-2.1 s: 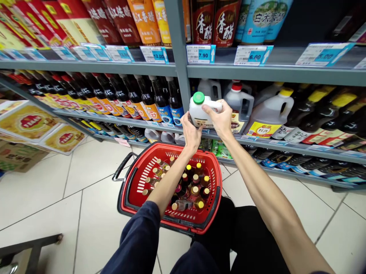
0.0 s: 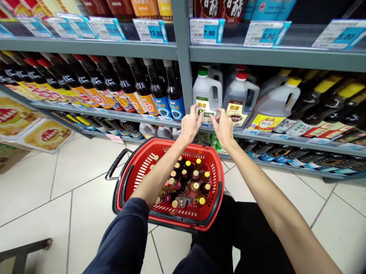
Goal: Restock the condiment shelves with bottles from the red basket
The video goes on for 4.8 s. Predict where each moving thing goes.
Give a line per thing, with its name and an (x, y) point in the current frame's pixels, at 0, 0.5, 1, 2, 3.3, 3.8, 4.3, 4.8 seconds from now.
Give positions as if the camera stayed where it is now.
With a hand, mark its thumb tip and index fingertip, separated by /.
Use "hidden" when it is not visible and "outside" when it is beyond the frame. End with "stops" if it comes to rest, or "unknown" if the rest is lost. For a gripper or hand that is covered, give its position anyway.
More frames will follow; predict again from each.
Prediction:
left hand: (204, 112)/(199, 104) (215, 81)/(203, 77) (202, 115)/(200, 111) (167, 101)/(182, 117) unknown

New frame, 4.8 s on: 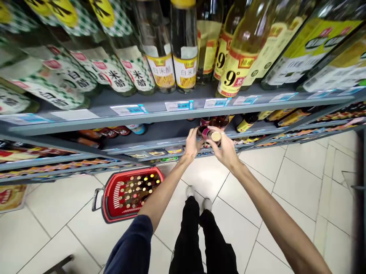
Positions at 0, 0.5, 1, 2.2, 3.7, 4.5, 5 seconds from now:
dark bottle with magenta label: (208, 134) (206, 122) (211, 123) (209, 127) stops
right hand: (209, 140)/(208, 128) (206, 122)/(208, 116) (212, 116)/(214, 115) (212, 138)/(210, 137) (184, 251)/(186, 231) (138, 241)/(141, 213) unknown

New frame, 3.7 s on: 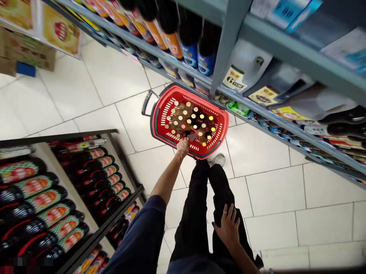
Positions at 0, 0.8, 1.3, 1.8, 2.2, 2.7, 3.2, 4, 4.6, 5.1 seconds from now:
right hand: (218, 221)/(226, 206) (202, 212)/(223, 189) unknown

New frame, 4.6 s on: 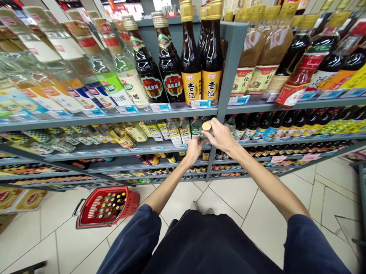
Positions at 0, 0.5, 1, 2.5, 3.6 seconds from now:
right hand: (203, 131)/(205, 127) (205, 131)/(208, 127) (205, 123)/(207, 122) (206, 123)/(208, 121) (204, 120)/(209, 120)

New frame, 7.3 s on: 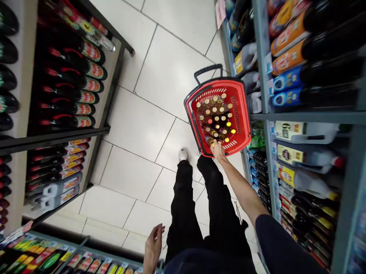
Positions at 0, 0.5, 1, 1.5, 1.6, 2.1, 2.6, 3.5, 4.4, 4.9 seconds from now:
yellow-capped bottle with blue label: (214, 145) hidden hidden hidden hidden hidden outside outside outside outside

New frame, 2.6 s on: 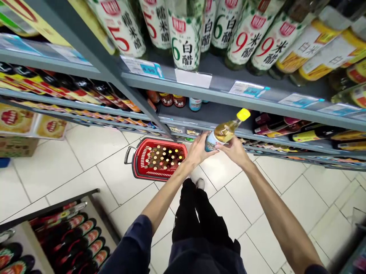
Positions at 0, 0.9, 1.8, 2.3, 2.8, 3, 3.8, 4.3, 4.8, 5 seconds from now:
yellow-capped bottle with blue label: (224, 132) (219, 113) (196, 98) (195, 99) (195, 99) (196, 99) hidden hidden (194, 108) (194, 108)
dark bottle with red and yellow label: hidden hidden hidden hidden hidden hidden (174, 164) (172, 165) (179, 213) outside
left hand: (217, 152)/(212, 133) (185, 121)/(184, 116) (191, 119)/(188, 111) (187, 122)/(184, 121) (192, 122)/(187, 109) (194, 120)/(191, 109) (173, 228)/(173, 233) (168, 219)/(172, 219) (151, 208)/(181, 206) outside/(221, 253)
right hand: (214, 146)/(218, 134) (206, 127)/(214, 112) (190, 118)/(195, 106) (197, 125)/(197, 126) (192, 122)/(196, 114) (190, 119)/(194, 110) (173, 170)/(174, 165) (174, 167)/(174, 165) (200, 176)/(205, 184) outside/(301, 244)

